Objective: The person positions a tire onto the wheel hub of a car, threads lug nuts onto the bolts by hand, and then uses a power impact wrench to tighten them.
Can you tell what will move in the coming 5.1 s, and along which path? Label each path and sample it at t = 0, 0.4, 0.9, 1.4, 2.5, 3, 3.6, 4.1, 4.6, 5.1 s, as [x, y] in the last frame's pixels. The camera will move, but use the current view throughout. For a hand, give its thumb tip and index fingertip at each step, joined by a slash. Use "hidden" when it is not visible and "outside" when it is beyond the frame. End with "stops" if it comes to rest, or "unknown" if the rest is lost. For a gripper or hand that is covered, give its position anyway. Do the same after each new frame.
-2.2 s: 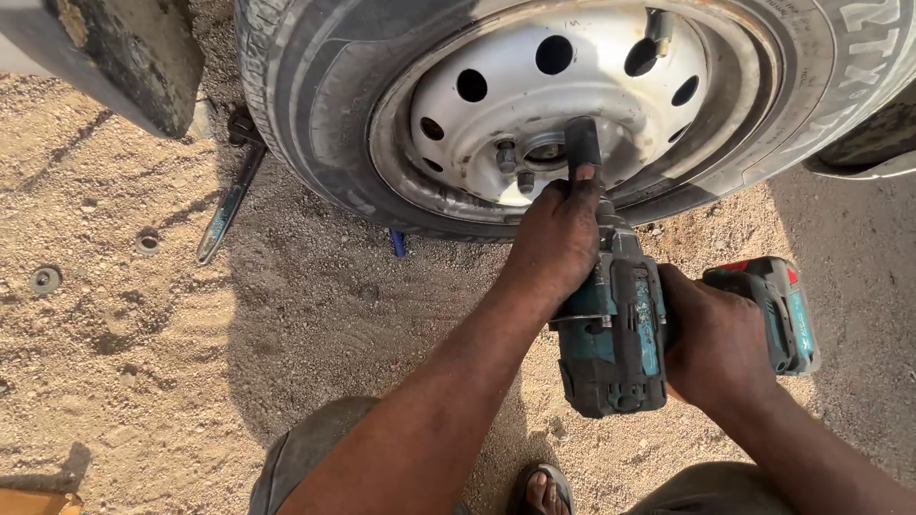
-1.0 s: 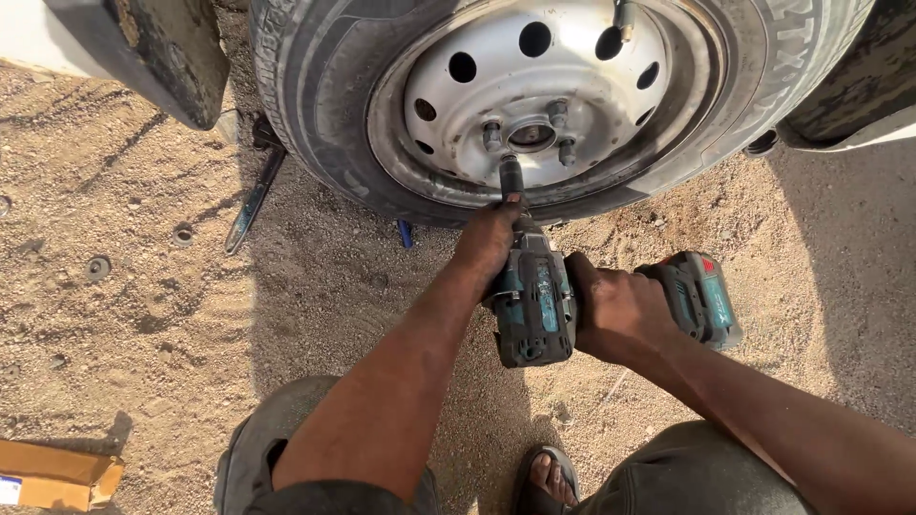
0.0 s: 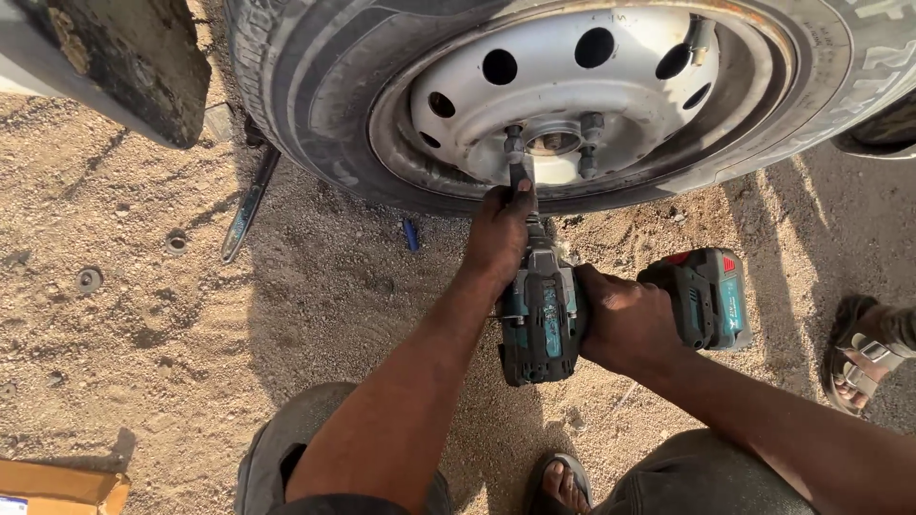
teal and black cordless impact wrench: [540, 310] [537, 322] [589, 341] [592, 323] [574, 313] [566, 313] [574, 315] [571, 315] [578, 301] [579, 301]
left hand: [527, 184]/[529, 194] [530, 195]/[527, 217] [579, 202]/[581, 219] [599, 204]/[595, 209] [577, 193]/[575, 193] [568, 151]/[560, 167] [605, 180]/[576, 190] [582, 150]/[563, 161] [548, 113]/[521, 110] [403, 83]/outside
right hand: [574, 316]/[576, 281] [572, 339]/[574, 290] [641, 356]/[633, 299] [634, 338]/[641, 299] [615, 329]/[614, 272] [623, 337]/[622, 282] [583, 336]/[603, 281] [620, 335]/[622, 298] [619, 310]/[624, 249] [621, 315]/[624, 271]

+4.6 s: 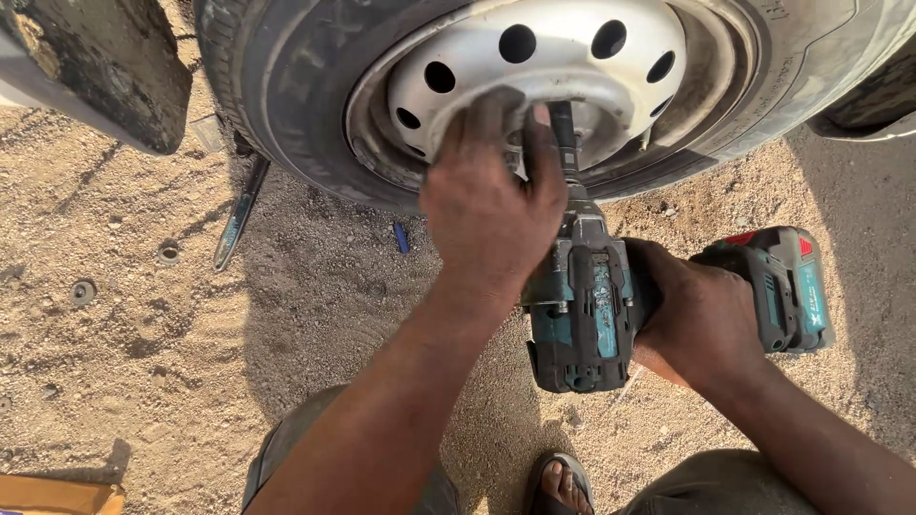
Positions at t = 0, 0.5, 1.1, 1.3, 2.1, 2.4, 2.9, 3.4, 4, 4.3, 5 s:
teal and black cordless impact wrench: [578, 300] [579, 300] [582, 299] [582, 298] [580, 300] [582, 297] [575, 300] [575, 295] [579, 290] [576, 289] [533, 305]
left hand: [537, 105]/[510, 104] [385, 81]/outside [385, 106]/[218, 26] [381, 99]/[212, 18] [381, 102]/[214, 29] [383, 100]/[208, 22] [381, 94]/[198, 21] [382, 84]/[198, 9] [371, 81]/[207, 7] [398, 95]/[268, 45] [522, 185]/[525, 203]
right hand: [622, 308]/[624, 244] [623, 313]/[625, 267] [626, 317]/[629, 258] [622, 314]/[626, 260] [627, 313]/[630, 276] [629, 306]/[630, 254] [616, 319]/[621, 278] [620, 313]/[620, 253] [629, 306]/[631, 269] [635, 316]/[627, 245] [596, 320]/[581, 277]

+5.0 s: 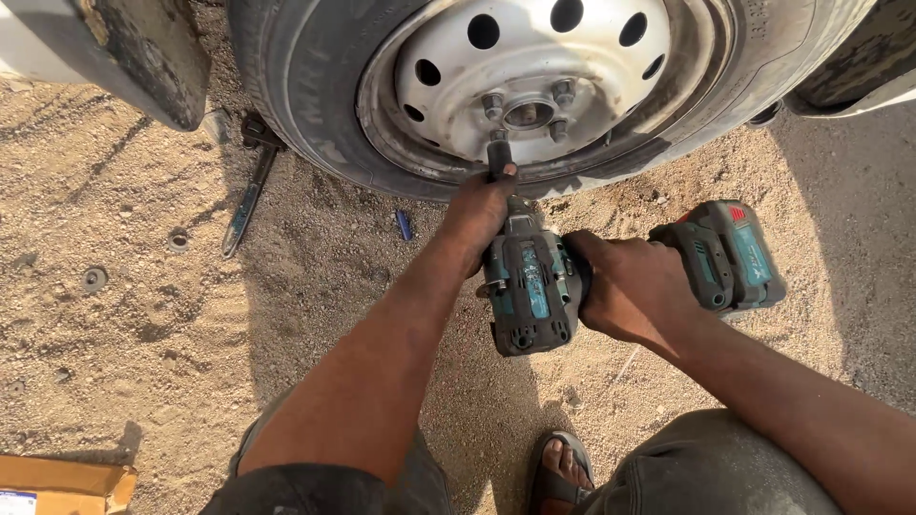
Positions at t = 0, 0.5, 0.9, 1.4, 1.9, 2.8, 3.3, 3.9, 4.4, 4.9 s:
teal and black cordless impact wrench: [528, 282] [526, 283] [522, 285] [515, 285] [519, 276] [566, 294] [595, 290] [595, 288] [580, 290] [552, 289]
left hand: [517, 169]/[518, 189] [523, 165]/[514, 186] [519, 162]/[509, 185] [508, 150]/[501, 177] [517, 146]/[508, 157] [557, 165]/[552, 196] [597, 152]/[574, 176] [597, 150]/[574, 180] [580, 160]/[561, 182] [551, 187]/[535, 188]
right hand: [588, 291]/[572, 252] [567, 288]/[567, 264] [562, 285]/[563, 257] [557, 287]/[561, 269] [564, 288]/[564, 255] [631, 314]/[609, 255] [635, 295]/[626, 247] [640, 296]/[630, 263] [623, 291]/[617, 265] [598, 295]/[583, 254]

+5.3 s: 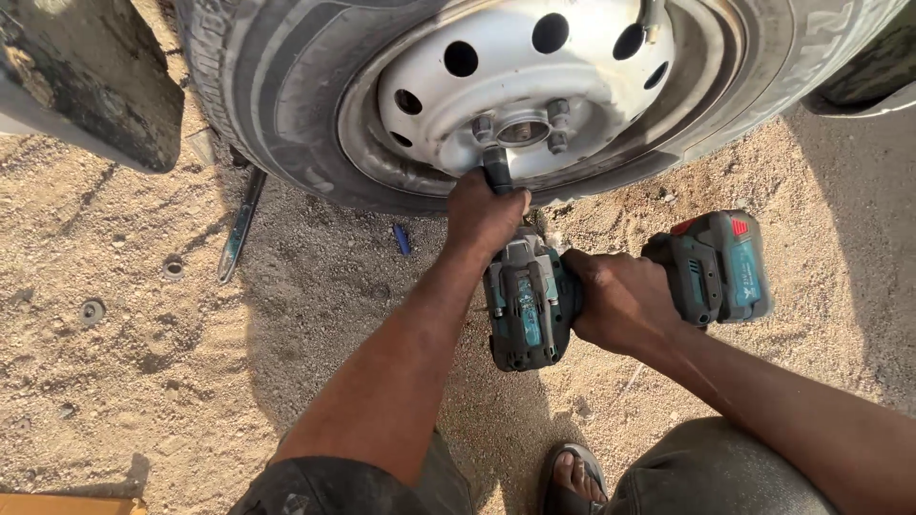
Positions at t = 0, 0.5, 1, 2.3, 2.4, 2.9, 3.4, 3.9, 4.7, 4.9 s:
teal and black cordless impact wrench: [524, 300] [523, 304] [541, 358] [572, 296] [566, 294] [531, 307] [528, 308] [523, 298] [565, 329] [598, 335]
left hand: [525, 197]/[514, 191] [511, 184]/[495, 185] [531, 225]/[525, 223] [550, 196]/[549, 186] [546, 196]/[541, 189] [516, 194]/[502, 188] [504, 176]/[496, 177] [500, 166]/[499, 171] [571, 249]/[552, 251] [449, 271]/[445, 270]
right hand: [569, 296]/[572, 282] [569, 309]/[560, 268] [596, 365]/[584, 308] [621, 309]/[621, 288] [611, 315]/[614, 288] [576, 319]/[569, 281] [579, 320]/[576, 273] [576, 302]/[573, 268] [612, 354]/[596, 301] [638, 340]/[617, 298]

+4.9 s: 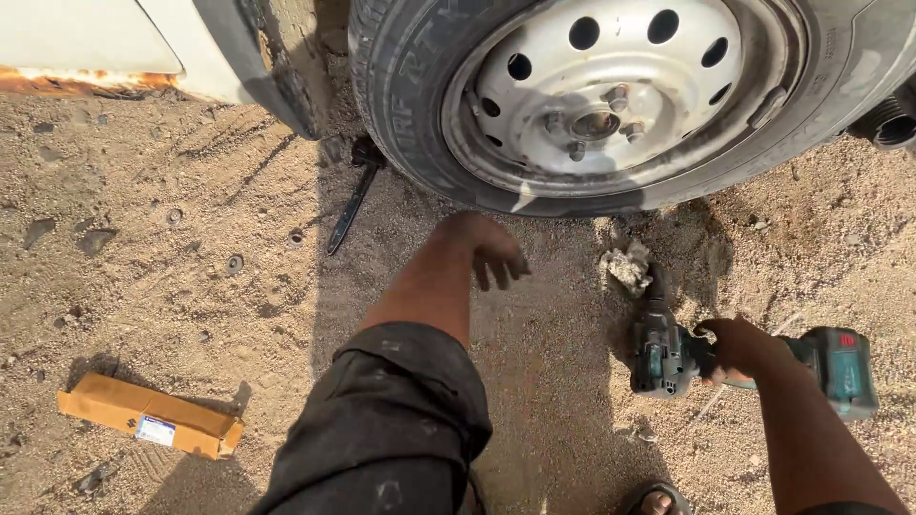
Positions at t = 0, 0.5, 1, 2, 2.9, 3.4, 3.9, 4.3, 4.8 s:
teal and black cordless impact wrench: [661, 353] [654, 351] [665, 364] [700, 397] [691, 394] [691, 379] [665, 349] stops
flat metal washer: [175, 217] [175, 217] [175, 217] [212, 192] [215, 194] [297, 206] [429, 226] [547, 204] [589, 196]
dark metal flange nut: [296, 236] [296, 236] [296, 236] [296, 236] [296, 236] [290, 227] [433, 255] [498, 209] hidden
left hand: [519, 262]/[515, 263] [222, 286]/[218, 267] [237, 234]/[235, 229] [223, 192]/[195, 194] [233, 188]/[234, 190] [305, 232]/[295, 222] [451, 270]/[452, 248] [497, 215]/[512, 190] [536, 205]/[526, 188]
right hand: [706, 370]/[688, 324] [704, 336]/[702, 316] [698, 359]/[697, 338] [751, 417]/[760, 397] [742, 420]/[754, 404] [723, 387]/[737, 385] [483, 256]/[481, 231] [537, 221]/[534, 215] [577, 208]/[571, 198]

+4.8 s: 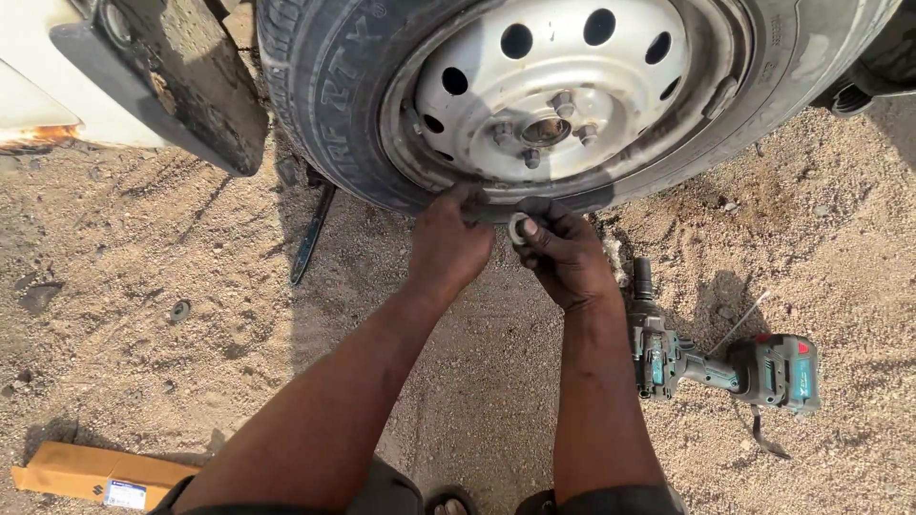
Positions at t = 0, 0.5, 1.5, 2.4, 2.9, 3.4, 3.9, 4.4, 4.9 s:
flat metal washer: [520, 227] [519, 233] hidden [565, 152] [553, 140] [550, 128] stops
dark metal flange nut: hidden hidden [510, 203] [485, 213] [472, 193] [489, 198] [516, 205] stops
left hand: [490, 224]/[477, 207] [500, 264]/[488, 187] [524, 220]/[521, 189] [515, 212]/[510, 192] [494, 190]/[490, 179] [510, 198]/[502, 187] [532, 207]/[520, 192] [533, 208]/[523, 196] [531, 210]/[516, 201]
right hand: [532, 223]/[526, 212] [517, 229]/[514, 219] [555, 196]/[545, 195] [567, 158]/[575, 149] [553, 138]/[563, 133] [539, 135]/[563, 123] [532, 139]/[563, 122] [538, 141]/[567, 125] [541, 145]/[570, 128]

